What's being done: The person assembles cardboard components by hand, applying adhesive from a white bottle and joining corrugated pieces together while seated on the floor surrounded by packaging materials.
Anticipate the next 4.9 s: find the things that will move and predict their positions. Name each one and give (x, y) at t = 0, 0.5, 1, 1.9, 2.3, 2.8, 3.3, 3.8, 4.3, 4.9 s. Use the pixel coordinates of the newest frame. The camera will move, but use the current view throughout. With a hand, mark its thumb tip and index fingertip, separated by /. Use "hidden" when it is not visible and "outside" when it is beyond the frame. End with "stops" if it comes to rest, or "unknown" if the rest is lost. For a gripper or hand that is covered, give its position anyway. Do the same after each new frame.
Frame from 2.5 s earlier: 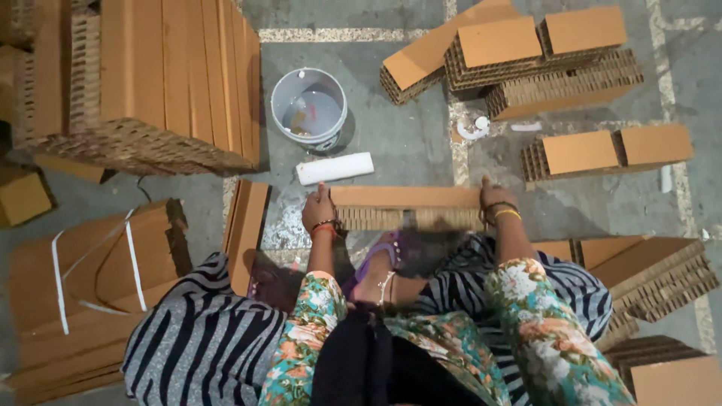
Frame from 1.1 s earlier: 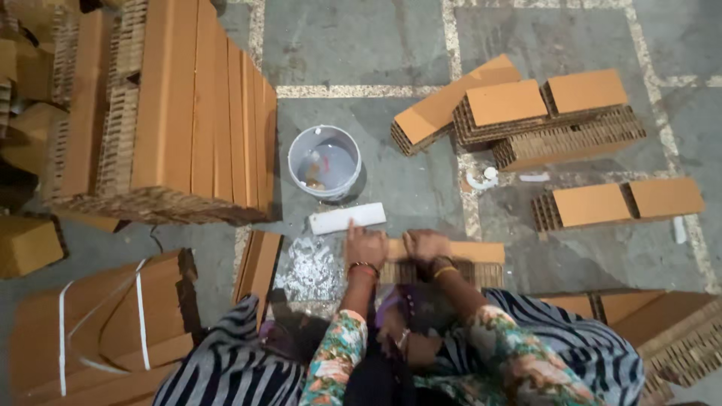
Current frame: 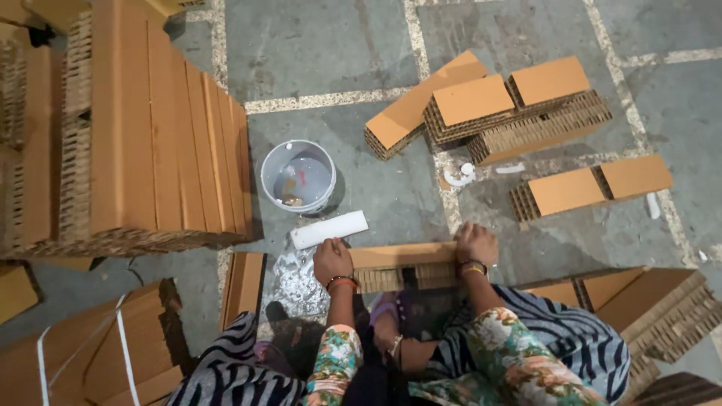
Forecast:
left hand: (337, 238)/(335, 246) (338, 242)/(337, 248) (366, 239)/(363, 242) (390, 236)/(384, 244) (331, 238)/(331, 246) (334, 238)/(331, 246) (384, 231)/(378, 237) (381, 229)/(378, 237) (361, 232)/(357, 240) (333, 226)/(332, 239)
right hand: (467, 222)/(470, 227) (463, 224)/(464, 231) (412, 233)/(420, 233) (394, 236)/(398, 240) (456, 218)/(461, 223) (456, 215)/(459, 221) (387, 232)/(394, 235) (384, 230)/(390, 233) (413, 232)/(418, 235) (455, 212)/(459, 221)

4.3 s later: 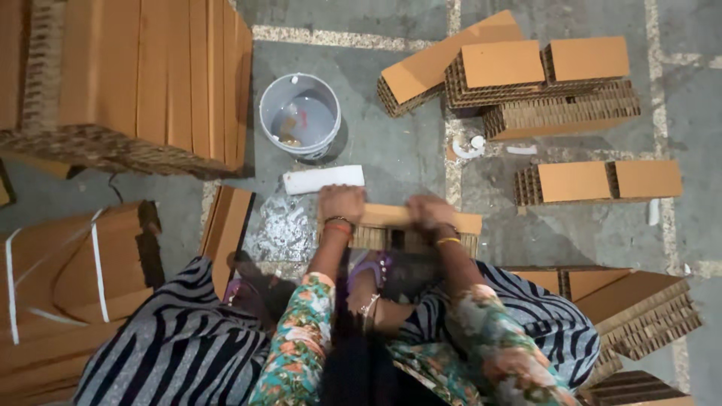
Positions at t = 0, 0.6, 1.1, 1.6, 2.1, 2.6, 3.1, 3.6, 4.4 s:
left hand: (358, 191)/(353, 198) (331, 179)/(328, 192) (337, 188)/(332, 198) (384, 196)/(376, 206) (385, 200)/(380, 212) (316, 185)/(325, 199) (320, 184)/(323, 194) (371, 191)/(365, 193) (389, 197)/(381, 206)
right hand: (412, 200)/(416, 204) (460, 187)/(461, 197) (452, 192)/(458, 200) (388, 192)/(392, 199) (389, 194)/(395, 198) (464, 189)/(467, 196) (466, 192)/(467, 200) (415, 200)/(419, 202) (392, 198)/(400, 205)

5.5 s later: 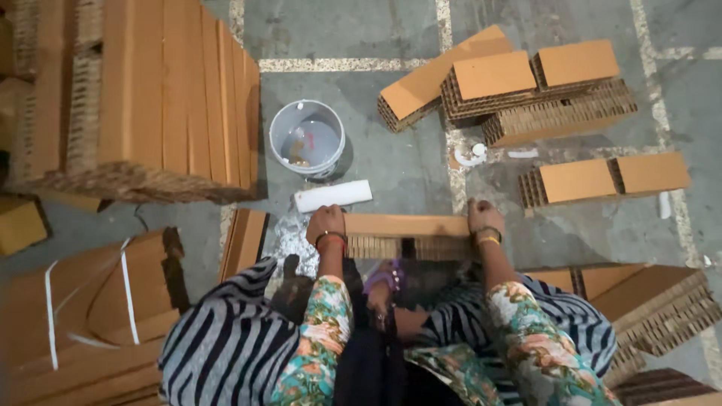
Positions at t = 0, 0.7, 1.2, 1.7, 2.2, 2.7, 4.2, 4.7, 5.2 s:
honeycomb cardboard block with edge strips: (406, 235) (411, 233) (406, 237) (395, 232) (391, 235) (392, 242) (389, 235) (385, 229) (390, 233)
left hand: (331, 206)/(331, 215) (385, 250)/(361, 210) (388, 263)/(377, 213) (374, 261)/(362, 214) (358, 256)/(346, 213) (361, 268)/(349, 223) (347, 266)/(343, 218) (345, 260)/(342, 213) (370, 261)/(364, 214)
right hand: (469, 199)/(475, 205) (417, 228)/(423, 207) (396, 245)/(405, 214) (405, 251)/(403, 213) (425, 252)/(421, 205) (427, 261)/(420, 217) (434, 252)/(425, 206) (430, 246)/(425, 200) (391, 255)/(386, 212)

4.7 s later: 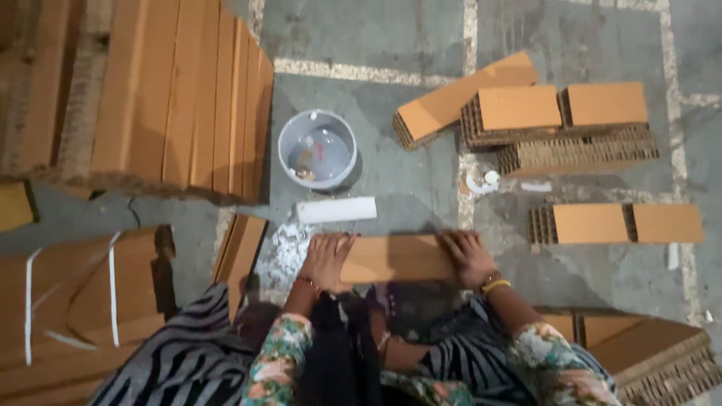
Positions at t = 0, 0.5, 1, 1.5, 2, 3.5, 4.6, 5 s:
left hand: (350, 284)/(354, 236) (377, 289)/(376, 238) (380, 264)/(382, 232) (388, 288)/(386, 236) (362, 281)/(356, 234) (375, 273)/(376, 229) (354, 289)/(346, 243) (364, 288)/(354, 242)
right hand: (441, 281)/(443, 233) (399, 284)/(399, 239) (395, 280)/(393, 229) (399, 282)/(401, 241) (437, 281)/(436, 229) (387, 278)/(388, 232) (450, 289)/(437, 246) (429, 291)/(426, 237)

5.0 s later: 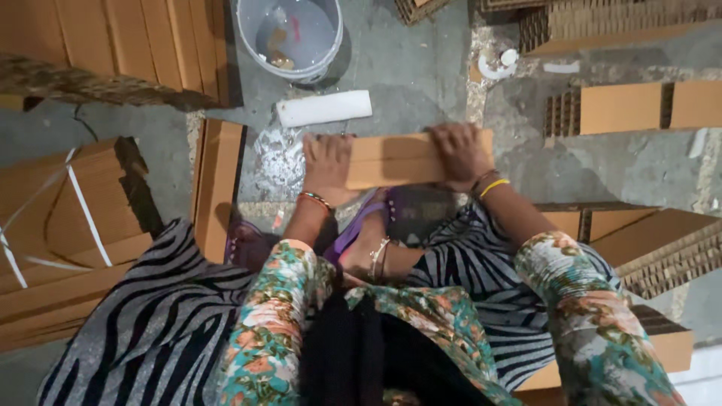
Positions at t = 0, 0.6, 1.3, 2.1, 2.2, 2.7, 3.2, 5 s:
honeycomb cardboard block with edge strips: (397, 160) (399, 165) (393, 161) (399, 143) (404, 136) outside outside hidden
left hand: (364, 188)/(349, 138) (388, 178)/(385, 139) (325, 193)/(340, 135) (323, 171)/(352, 111) (327, 159)/(364, 98) (338, 298)/(195, 207) (55, 204)/outside unknown
right hand: (434, 187)/(432, 127) (406, 190)/(401, 137) (453, 175)/(450, 127) (463, 173)/(458, 114) (466, 170)/(470, 108) (372, 191)/(423, 116) (216, 298)/(281, 175) (395, 198)/(395, 186)

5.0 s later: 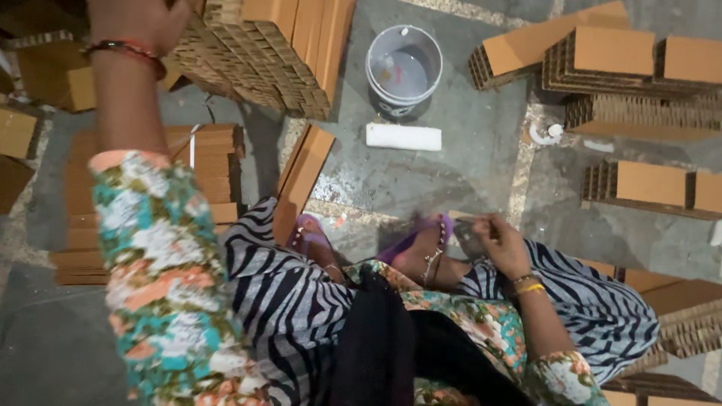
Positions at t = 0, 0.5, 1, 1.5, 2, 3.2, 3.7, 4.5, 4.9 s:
white foam glue applicator: (404, 138) (404, 138) (395, 136) (446, 171) (507, 192) (422, 204) (496, 127) (453, 31) (455, 55)
brown cardboard angle strip: (305, 175) (305, 175) (296, 172) (307, 184) (326, 173) (390, 150) (379, 142) (384, 155) (393, 152)
right hand: (478, 232)/(478, 223) (435, 240)/(434, 226) (403, 147)/(412, 122) (460, 193)/(482, 171) (518, 206)/(533, 182) (442, 215)/(438, 189) (476, 140)/(494, 133) (438, 55)/(464, 36) (445, 77)/(469, 53)

